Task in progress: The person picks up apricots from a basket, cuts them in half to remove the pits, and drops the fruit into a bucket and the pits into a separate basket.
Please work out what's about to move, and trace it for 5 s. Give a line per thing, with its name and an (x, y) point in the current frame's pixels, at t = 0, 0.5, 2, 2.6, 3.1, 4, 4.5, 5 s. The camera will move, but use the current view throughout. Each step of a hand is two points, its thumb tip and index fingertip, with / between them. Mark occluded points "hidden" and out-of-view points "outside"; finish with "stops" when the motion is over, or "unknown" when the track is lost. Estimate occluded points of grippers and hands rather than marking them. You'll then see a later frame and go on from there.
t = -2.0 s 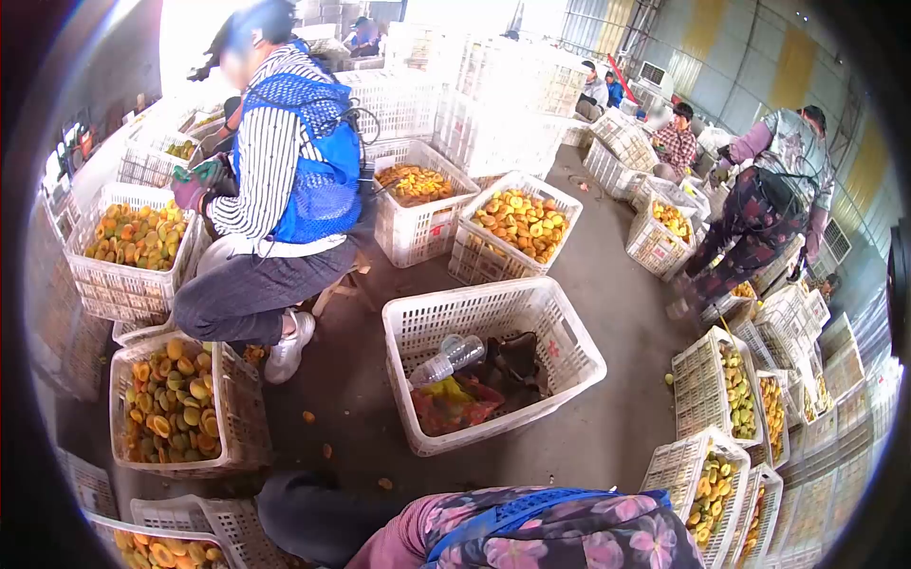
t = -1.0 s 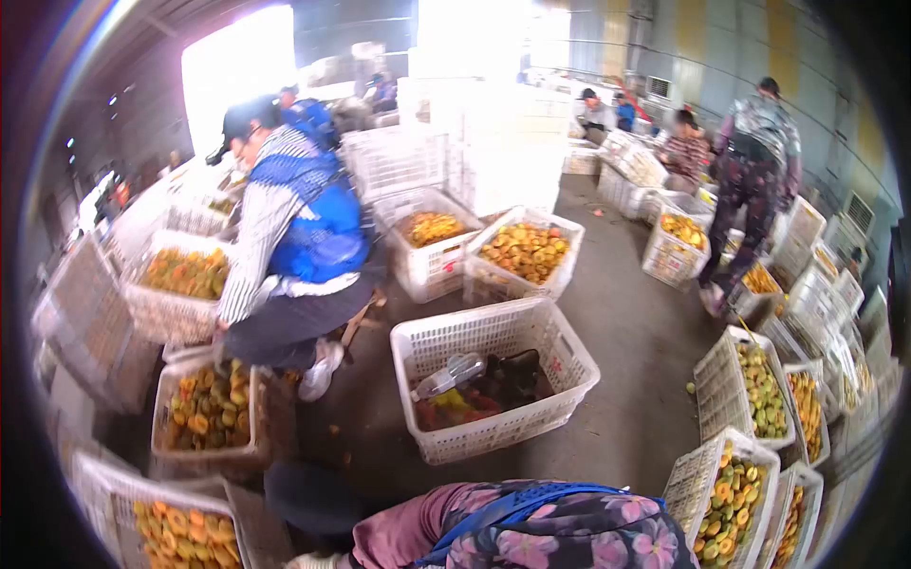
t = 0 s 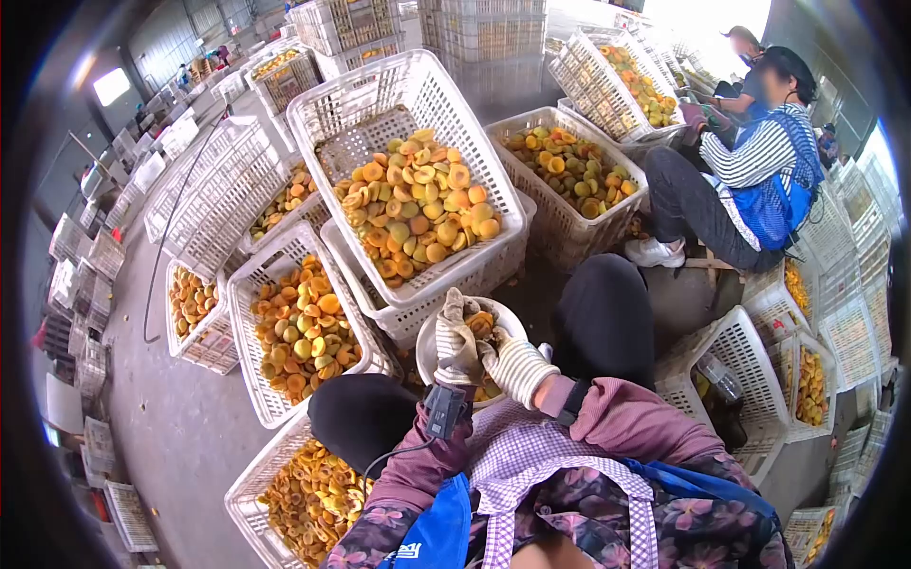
small metal pitting knife: (485, 341) (474, 334) hidden hidden (479, 330) (481, 315) (468, 314) (471, 319)
orange apricot half: hidden hidden hidden (494, 283) (478, 303) hidden hidden hidden
left hand: (452, 299)/(472, 309) (446, 293)/(468, 302) (539, 229)/(534, 231) (484, 266)/(490, 269) (460, 284)/(474, 289) (462, 238)/(457, 228) (451, 275)/(460, 270) (346, 297)/(362, 278)
right hand: (481, 344)/(487, 331) (465, 339)/(458, 344) (537, 287)/(530, 290) (489, 323)/(482, 318) (475, 327)/(477, 325) (476, 308)/(477, 328) (466, 308)/(464, 312) (469, 318)/(473, 342)

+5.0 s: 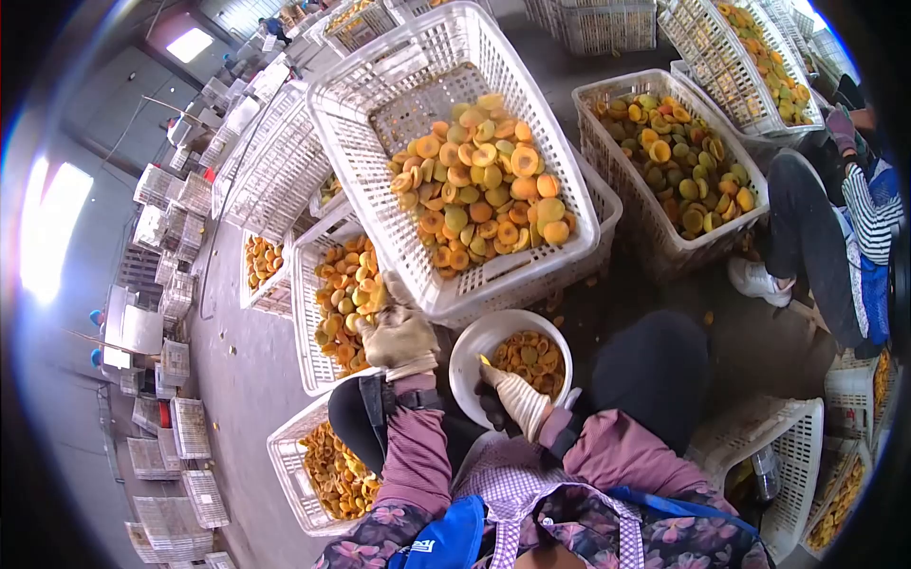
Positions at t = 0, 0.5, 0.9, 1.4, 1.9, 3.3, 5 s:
small metal pitting knife: (485, 366) (492, 369) hidden hidden hidden (504, 384) (505, 341)
left hand: (372, 305)/(389, 287) (463, 229)/(456, 217) (471, 261)/(462, 250) (466, 261)/(453, 239) (480, 266)/(465, 248) (365, 326)/(377, 315) (360, 347)/(379, 338)
right hand: (484, 364)/(481, 393) (491, 340)/(490, 359) (485, 352)/(483, 375) (495, 344)/(495, 366) (516, 336)/(515, 356) (498, 351)/(496, 365) (501, 356)/(501, 357)

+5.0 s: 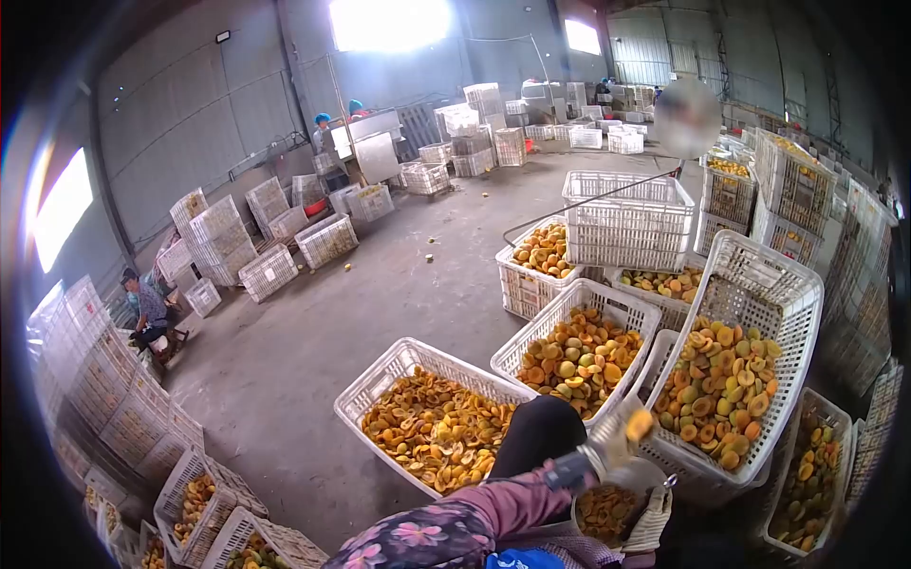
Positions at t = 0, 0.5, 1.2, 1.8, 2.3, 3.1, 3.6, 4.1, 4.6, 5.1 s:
small metal pitting knife: (669, 484) (653, 483) (653, 477) (647, 478) (644, 486) hidden hidden (649, 492) (670, 485) (637, 491)
orange apricot half: (639, 424) (658, 479) (652, 451) (657, 469) (654, 468) (649, 479) hidden hidden hidden hidden
orange apricot half: hidden hidden hidden hidden hidden hidden hidden hidden (680, 454) (644, 475)
left hand: (629, 401)/(640, 409) (650, 470)/(662, 463) (643, 439)/(654, 451) (655, 451)/(666, 458) (653, 451)/(664, 458) (652, 474)/(660, 469) (643, 482)/(651, 483) (693, 429)/(694, 422) (688, 443)/(692, 445) (642, 466)/(651, 470)
right hand: (660, 489)/(653, 490) (656, 481)/(660, 471) (639, 488)/(644, 475) (643, 483)/(645, 481) (642, 484)/(646, 482) (638, 484)/(628, 480) (621, 494)/(603, 502) (651, 485)/(634, 496) (671, 480)/(651, 487) (634, 487)/(633, 483)

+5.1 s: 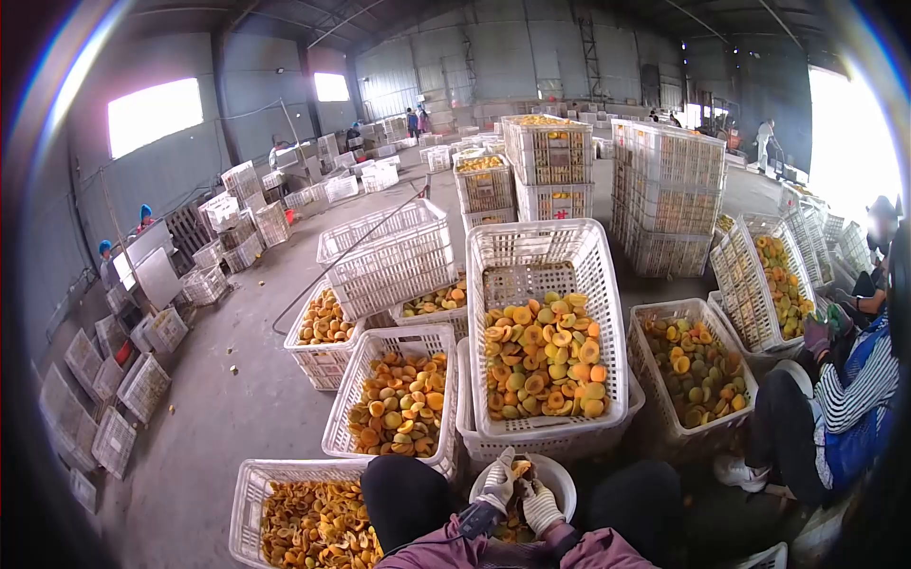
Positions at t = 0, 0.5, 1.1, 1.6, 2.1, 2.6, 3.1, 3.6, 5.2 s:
orange apricot half: hidden hidden hidden hidden (534, 408) (529, 470) (527, 482) hidden hidden
left hand: (513, 463)/(524, 460) (516, 458)/(531, 463) (430, 409)/(445, 397) (539, 339)/(540, 325) (533, 407)/(537, 399) (515, 454)/(527, 459) (526, 447)/(531, 471) (535, 456)/(543, 460) (526, 477)/(530, 463)
right hand: (519, 483)/(516, 479) (517, 489)/(510, 486) (522, 485)/(512, 505) (523, 474)/(518, 485) (545, 466)/(535, 470) (524, 488)/(530, 478) (520, 489)/(514, 505) (519, 490)/(506, 493) (538, 498)/(535, 483)

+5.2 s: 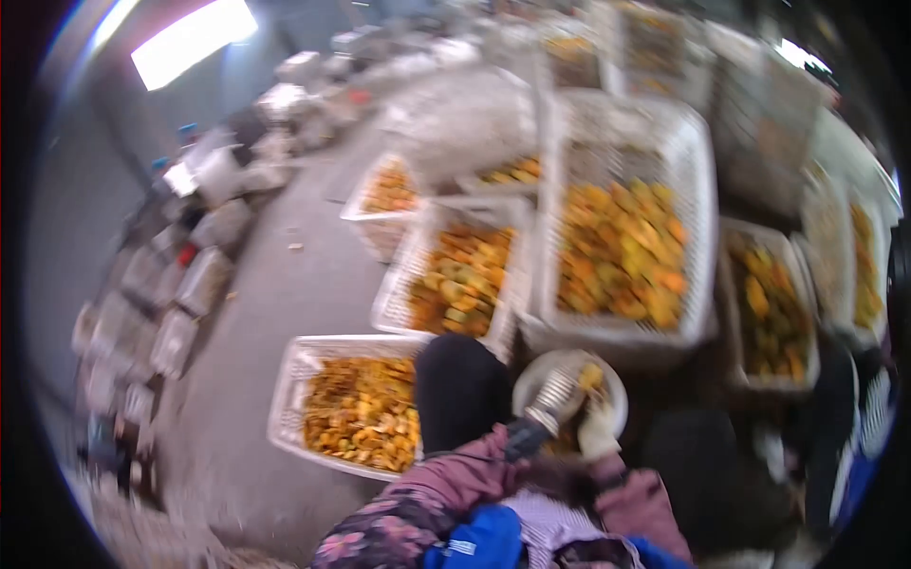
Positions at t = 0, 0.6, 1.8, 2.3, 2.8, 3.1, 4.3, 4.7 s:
small metal pitting knife: hidden (576, 405) (597, 377) (577, 390) (579, 397) (579, 395) (577, 390) (596, 386)
yellow apricot half: hidden hidden (610, 322) (575, 374) (585, 376) (576, 399) hidden hidden
left hand: (578, 382)/(586, 366) (577, 363)/(586, 374) (609, 315)/(616, 307) (566, 350)/(581, 356) (576, 371)/(584, 356) (591, 387)/(587, 398) (595, 318)/(585, 314) (596, 360)/(604, 356)
right hand: (585, 408)/(586, 390) (572, 403)/(575, 397) (593, 377)/(579, 380) (574, 393)/(579, 385) (577, 393)/(568, 386) (557, 410)/(548, 418) (581, 386)/(561, 398) (593, 382)/(590, 373)

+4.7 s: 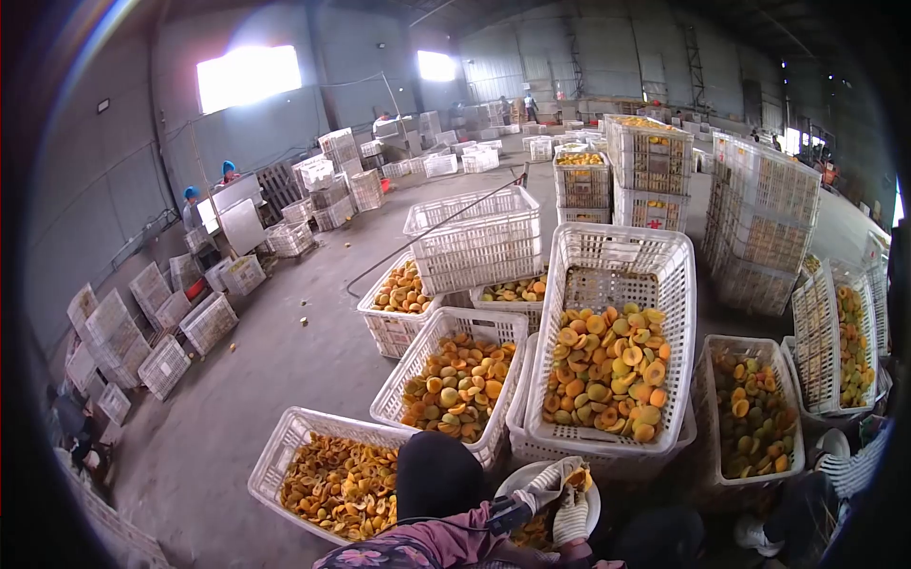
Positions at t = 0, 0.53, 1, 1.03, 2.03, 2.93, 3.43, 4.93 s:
small metal pitting knife: (572, 491) (564, 494) (557, 497) (556, 498) (560, 495) (549, 501) (553, 501) (571, 487)
orange apricot half: (578, 478) (557, 492) (557, 484) (555, 484) hidden hidden hidden hidden
left hand: (574, 468)/(583, 465) (549, 483)/(556, 478) (548, 468)/(562, 469) (548, 468)/(562, 469) (575, 429)/(568, 420) (562, 459)/(570, 480) (558, 456)/(569, 480) (572, 449)/(582, 455)
right hand: (569, 487)/(568, 479) (542, 507)/(547, 493) (547, 498)/(551, 498) (547, 498)/(551, 498) (565, 487)/(557, 502) (548, 500)/(545, 497) (548, 501)/(553, 495) (565, 487)/(567, 481)

